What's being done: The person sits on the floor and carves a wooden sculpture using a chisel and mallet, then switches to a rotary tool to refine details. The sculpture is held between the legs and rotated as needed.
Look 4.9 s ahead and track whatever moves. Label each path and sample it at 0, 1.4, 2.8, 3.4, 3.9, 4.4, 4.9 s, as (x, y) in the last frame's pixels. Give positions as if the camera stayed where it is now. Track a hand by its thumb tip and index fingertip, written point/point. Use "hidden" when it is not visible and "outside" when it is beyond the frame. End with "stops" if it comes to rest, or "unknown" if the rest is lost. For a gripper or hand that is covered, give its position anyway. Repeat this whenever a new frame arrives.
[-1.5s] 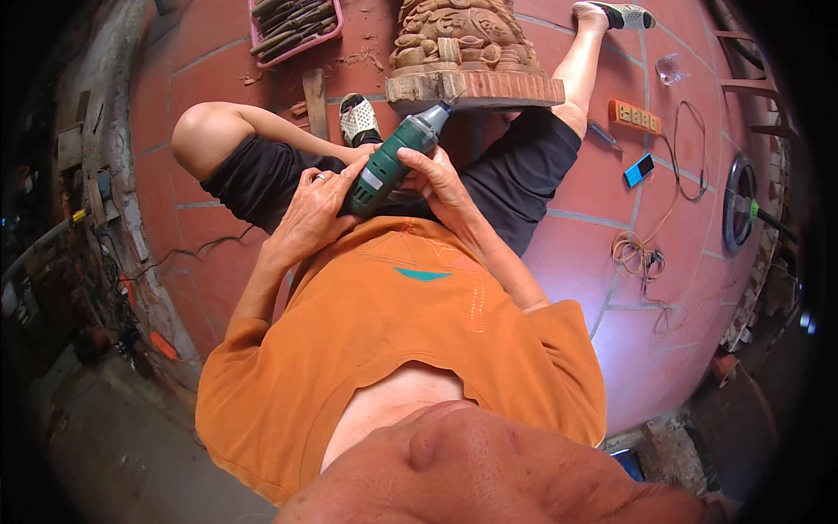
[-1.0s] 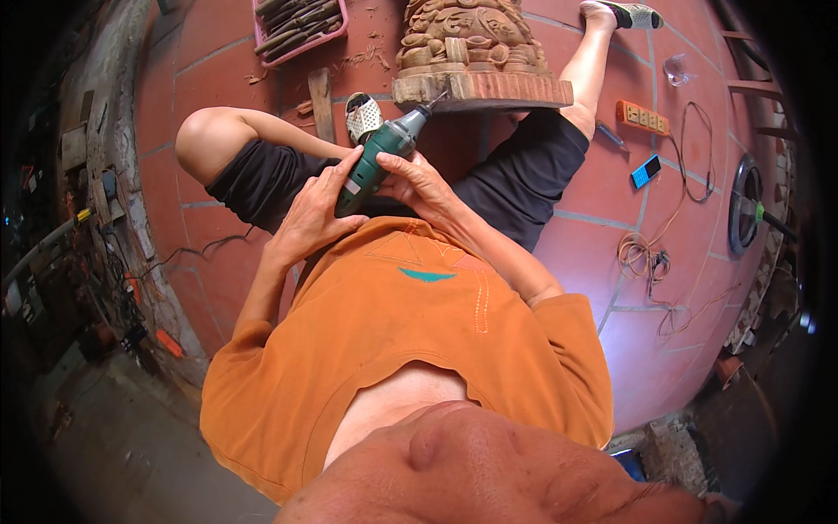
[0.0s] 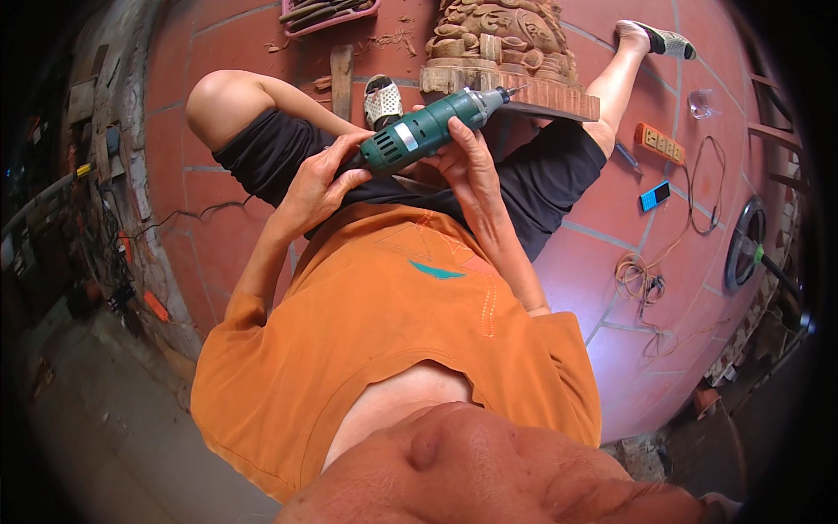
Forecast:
green rotary tool: (429, 127) (414, 143) (338, 117) (339, 116) (338, 111) (339, 105) (340, 100)
left hand: (365, 173)/(371, 137) (377, 204)/(376, 142) (299, 157)/(324, 98) (299, 153)/(327, 96) (302, 149)/(326, 91) (305, 142)/(322, 87) (308, 138)/(325, 82)
right hand: (453, 118)/(433, 107) (422, 144)/(415, 123) (342, 119)/(338, 111) (345, 118)/(339, 109) (345, 111)/(338, 102) (345, 103)/(334, 97) (346, 97)/(337, 89)

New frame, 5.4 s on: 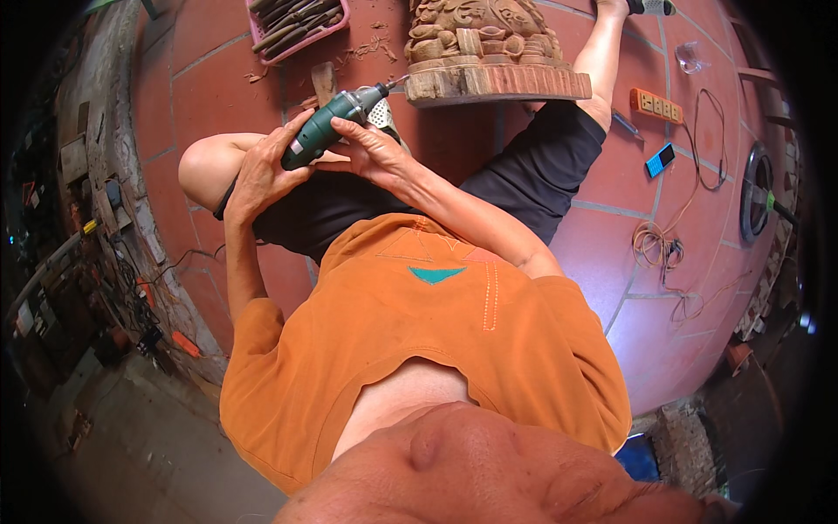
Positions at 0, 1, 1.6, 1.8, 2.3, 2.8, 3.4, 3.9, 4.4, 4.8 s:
green rotary tool: (329, 124) (329, 133) (326, 127) (329, 129) (316, 117) (293, 86) (317, 112) (323, 118) stops
left hand: (305, 167)/(309, 110) (298, 178)/(312, 118) (301, 170)/(306, 113) (300, 173)/(311, 114) (280, 154)/(299, 94) (236, 120)/(272, 61) (269, 157)/(304, 102) (284, 161)/(311, 113) (287, 156)/(316, 106) (288, 155)/(315, 105)
right hand: (335, 122)/(323, 115) (334, 135)/(324, 127) (332, 125)/(321, 117) (333, 130)/(323, 121) (319, 122)/(309, 112) (290, 99)/(279, 87) (309, 123)/(301, 116) (318, 127)/(309, 122) stops

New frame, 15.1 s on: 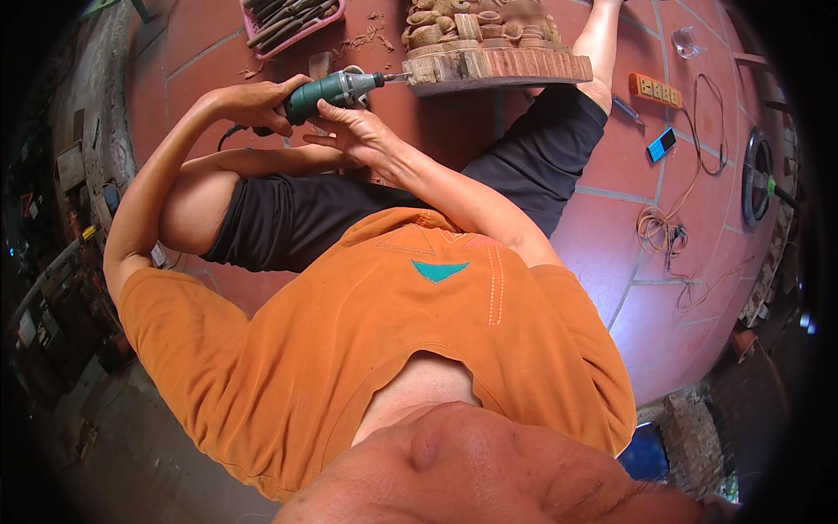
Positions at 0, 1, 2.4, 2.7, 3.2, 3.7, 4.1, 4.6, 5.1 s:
left hand: (285, 133)/(314, 89) (285, 133)/(313, 88) (286, 129)/(312, 82) (285, 131)/(312, 84) (284, 133)/(314, 87) (278, 144)/(321, 89) (274, 142)/(318, 88) (271, 152)/(315, 92) (280, 143)/(316, 90)
right hand: (318, 105)/(314, 96) (319, 105)/(313, 95) (317, 99)/(310, 89) (317, 100)/(311, 91) (316, 104)/(313, 93) (301, 127)/(325, 97) (297, 132)/(324, 95) (294, 130)/(324, 94) (300, 114)/(330, 81)

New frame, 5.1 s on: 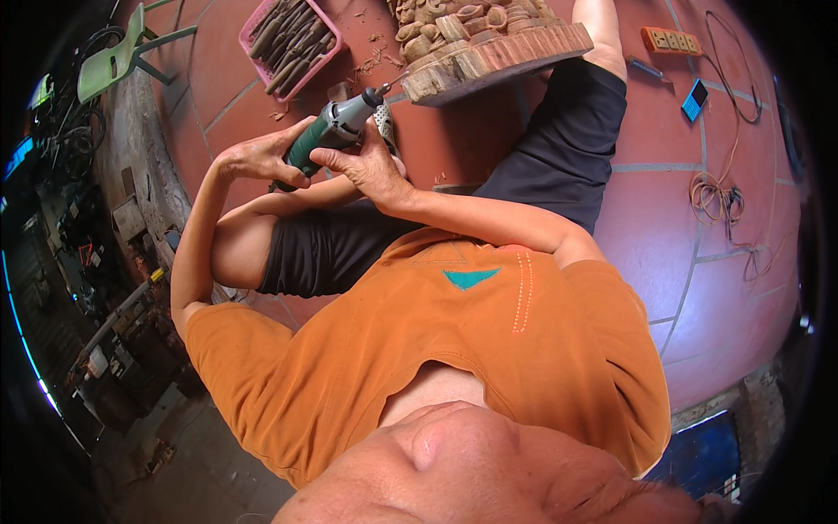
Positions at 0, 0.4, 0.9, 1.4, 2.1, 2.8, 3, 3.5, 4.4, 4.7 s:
left hand: (304, 185)/(328, 128) (303, 181)/(316, 125) (304, 179)/(318, 125) (306, 175)/(321, 122) (308, 176)/(326, 124) (309, 170)/(327, 117) stops
right hand: (312, 158)/(335, 119) (319, 144)/(331, 119) (326, 143)/(321, 136) (331, 140)/(323, 137) (334, 141)/(325, 139) (335, 135)/(327, 133) stops

